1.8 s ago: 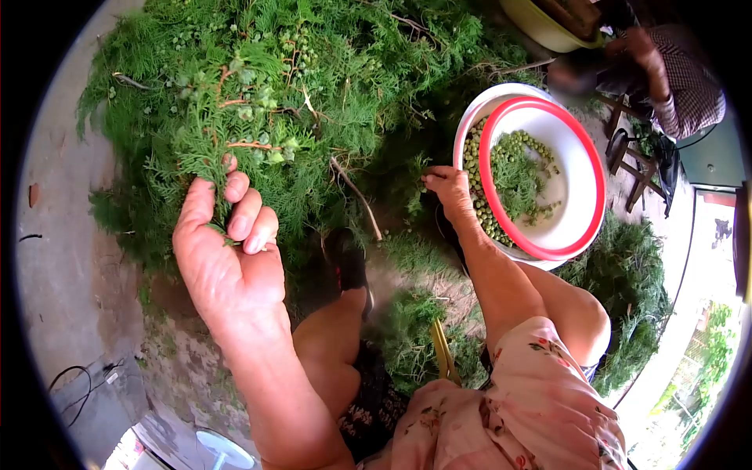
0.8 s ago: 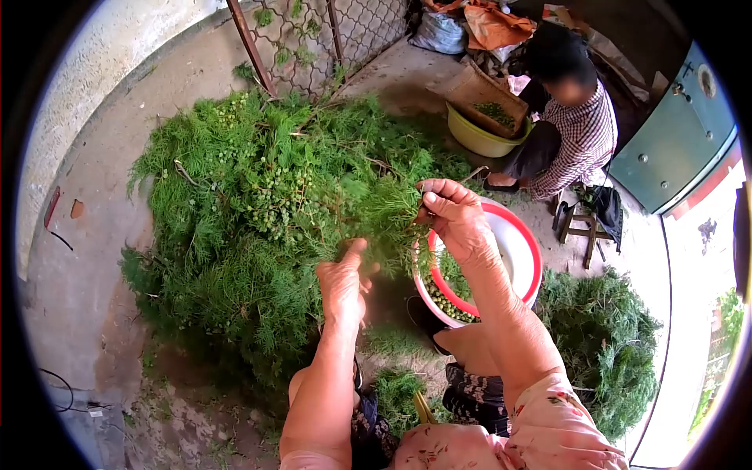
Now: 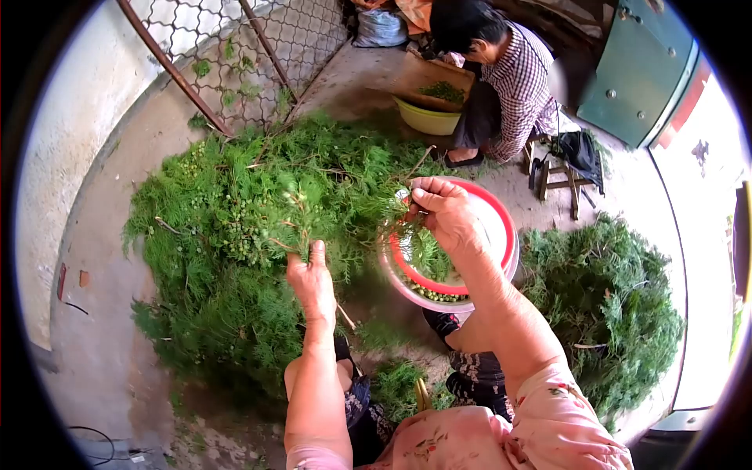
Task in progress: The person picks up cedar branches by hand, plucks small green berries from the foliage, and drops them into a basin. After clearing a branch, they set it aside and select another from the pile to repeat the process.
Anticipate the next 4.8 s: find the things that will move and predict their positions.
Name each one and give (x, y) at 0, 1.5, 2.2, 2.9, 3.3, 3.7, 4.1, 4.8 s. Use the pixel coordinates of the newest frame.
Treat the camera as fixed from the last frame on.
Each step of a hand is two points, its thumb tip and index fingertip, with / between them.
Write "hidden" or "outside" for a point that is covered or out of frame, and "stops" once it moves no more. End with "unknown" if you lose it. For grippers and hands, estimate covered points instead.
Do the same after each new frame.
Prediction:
cedar branch with green berries: (301, 221) (409, 191) (411, 179) (421, 175) (421, 176) (429, 173) (430, 175) (410, 179)
small leafy cedar sprig: (383, 209) (443, 200) (451, 198) (446, 199) (452, 195) (461, 195) (455, 203) hidden
left hand: (318, 242)/(308, 242) (447, 219)/(439, 200) (434, 197)/(434, 186) (436, 195)/(435, 184) (434, 197)/(430, 187) (426, 194)/(429, 192) (423, 196)/(425, 195) (419, 193)/(415, 186)
right hand: (414, 190)/(411, 185) (448, 176)/(445, 170) (467, 174)/(461, 168) (451, 193)/(448, 178) (468, 172)/(466, 165) (467, 170)/(460, 171) (479, 166)/(469, 170) (439, 187)/(444, 182)

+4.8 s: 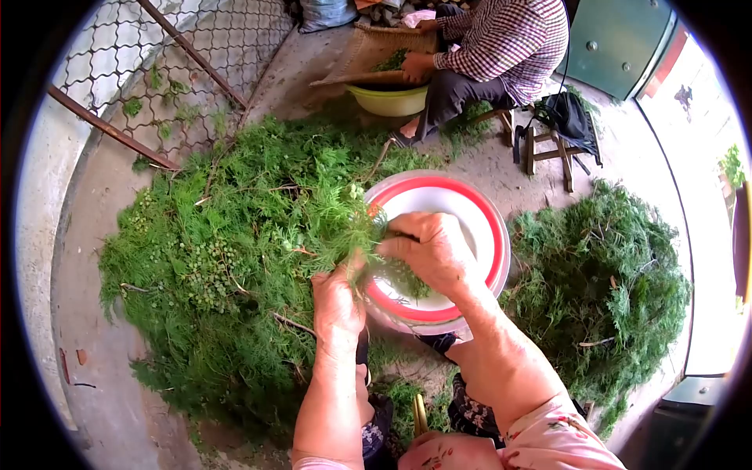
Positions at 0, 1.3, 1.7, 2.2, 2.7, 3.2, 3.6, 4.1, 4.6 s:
cedar branch with green berries: (343, 229) (365, 227) (360, 233) (320, 235) (336, 228) (315, 244) (318, 253) (315, 241) (331, 219)
left hand: (357, 250)/(353, 236) (382, 249)/(373, 232) (375, 262)/(363, 239) (326, 249)/(317, 246) (339, 252)/(340, 250) (309, 295)/(334, 249) (316, 284)/(321, 275) (338, 251)/(333, 239) (357, 258)/(342, 234)
right hand: (383, 240)/(391, 226) (400, 212)/(401, 216) (440, 193)/(436, 202) (415, 215)/(408, 231) (444, 194)/(438, 203) (450, 219)/(445, 216) (441, 211)/(435, 215) (417, 206)/(410, 216) (406, 227)/(403, 220)

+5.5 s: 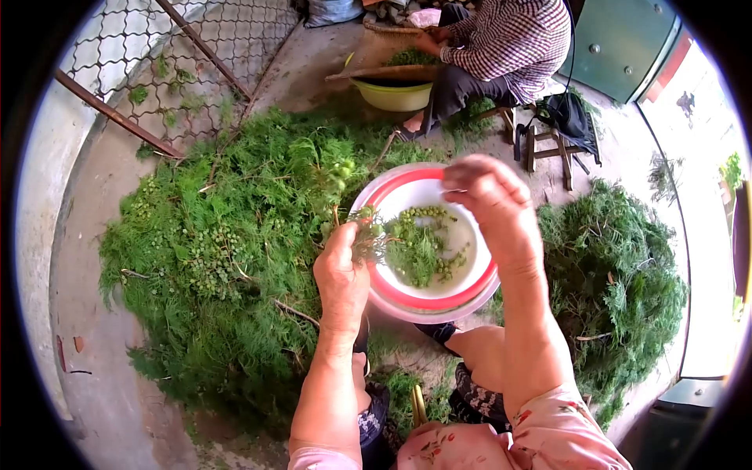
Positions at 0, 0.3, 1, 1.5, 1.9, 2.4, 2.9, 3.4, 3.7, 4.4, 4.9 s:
cedar branch with green berries: (341, 194) (344, 193) (342, 202) (358, 219) (364, 225) (308, 217) (305, 217) (298, 218) (266, 241) (329, 220) (326, 197)
left hand: (355, 248)/(360, 221) (360, 247)/(363, 226) (355, 236)/(352, 232) (362, 250)/(368, 236) (365, 241)/(370, 234) (347, 224)/(340, 255) (353, 229)/(344, 261) (336, 222)/(327, 253) (288, 222)/(293, 252) (334, 217)/(342, 241) (383, 238)/(364, 259)
right hand: (483, 183)/(465, 164) (372, 265)/(376, 230) (364, 251)/(366, 251) (374, 242)/(363, 253) (375, 241)/(373, 255) (354, 257)/(359, 283) (361, 267)/(364, 292) (358, 288)/(363, 305) (394, 251)/(393, 255) (395, 220)/(385, 222) (396, 225)/(389, 229)

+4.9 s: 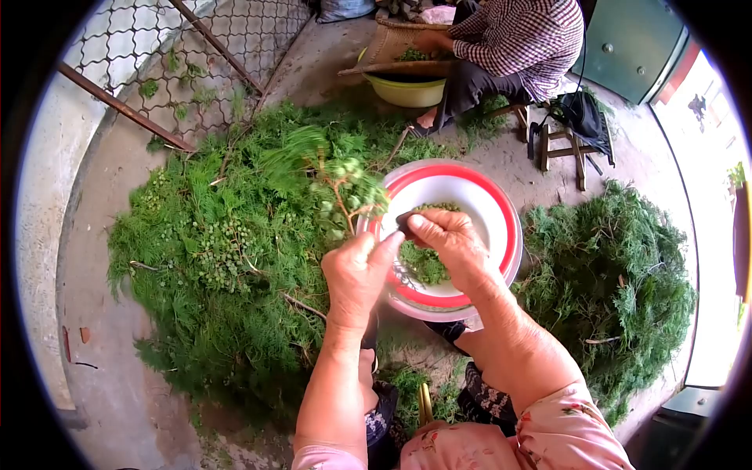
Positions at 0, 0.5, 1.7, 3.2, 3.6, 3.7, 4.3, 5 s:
cedar branch with green berries: (338, 190) (399, 204) (413, 217) (384, 230) (375, 231) (366, 240) (348, 246) (364, 241)
left hand: (396, 234)/(376, 255) (420, 263)/(409, 266) (416, 263)/(427, 242) (383, 237)/(379, 237) (372, 230)/(372, 238) (359, 223)/(358, 230) (320, 219)/(325, 220) (359, 219)/(362, 229)
right hand: (409, 220)/(402, 225) (411, 220)/(403, 213) (430, 215)/(417, 212) (386, 254)/(391, 267) (394, 278)/(385, 274) (387, 274)/(383, 278) (438, 222)/(440, 217) (380, 271)/(385, 265)

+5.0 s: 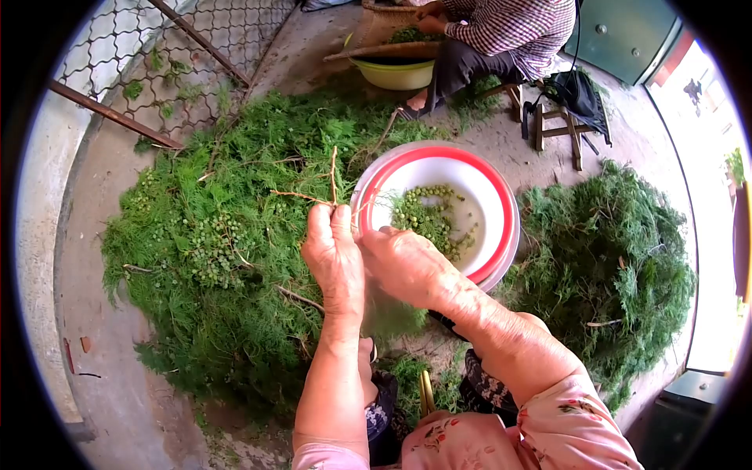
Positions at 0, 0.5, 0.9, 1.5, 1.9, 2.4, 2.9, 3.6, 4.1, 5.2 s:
cedar branch with green berries: (350, 229) (368, 256) (357, 258) (327, 250) (350, 244) (367, 233) (416, 205) (402, 185) (392, 178) (363, 176)
left hand: (344, 205)/(347, 216) (351, 204)/(355, 215) (328, 205)/(336, 216) (284, 215)/(296, 222) (310, 213)/(321, 215) (334, 212)/(346, 210) (325, 215)/(309, 207) (382, 221)/(383, 229) (380, 218)/(387, 223) (360, 208)/(365, 217)
right hand: (369, 259)/(374, 253) (359, 271)/(355, 268) (357, 278)/(357, 286) (441, 212)/(439, 199) (444, 198)/(441, 184) (398, 240)/(396, 231) (441, 207)/(431, 206) (426, 193)/(421, 171) (391, 238)/(393, 225) (406, 199)/(404, 211)

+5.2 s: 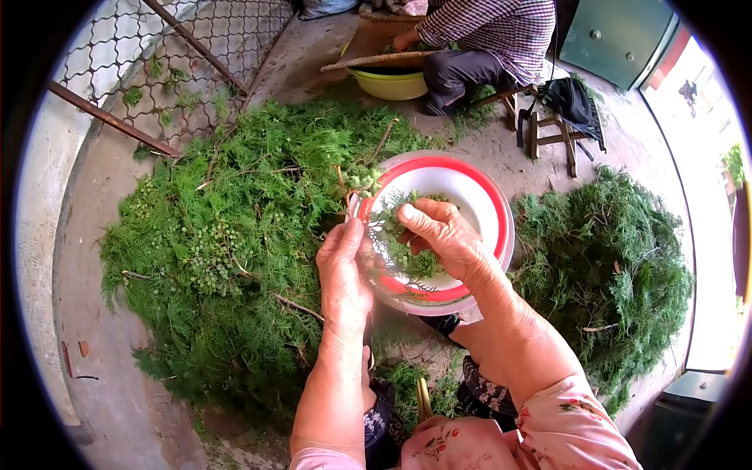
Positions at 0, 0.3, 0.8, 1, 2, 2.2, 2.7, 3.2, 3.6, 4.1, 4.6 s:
cedar branch with green berries: (358, 188) (374, 191) (385, 193) (386, 194) (377, 197) (378, 197) (372, 195) (394, 203) (394, 204) (383, 200) (368, 209)
left hand: (355, 219)/(361, 228) (376, 223)/(379, 226) (385, 233)/(390, 240) (378, 230)/(383, 240) (382, 223)/(387, 234) (385, 232)/(389, 239) (379, 229)/(383, 233) (399, 234)/(399, 221) (395, 231)/(401, 231) (391, 228)/(397, 238) (379, 221)/(386, 223)
right hand: (400, 210)/(398, 222) (375, 239)/(379, 236) (394, 251)/(395, 238) (414, 236)/(413, 230) (385, 234)/(384, 228) (404, 208)/(402, 208) (429, 192)/(427, 186) (397, 228)/(399, 216) (395, 216)/(407, 210) (386, 207)/(397, 223) (411, 193)/(394, 210)

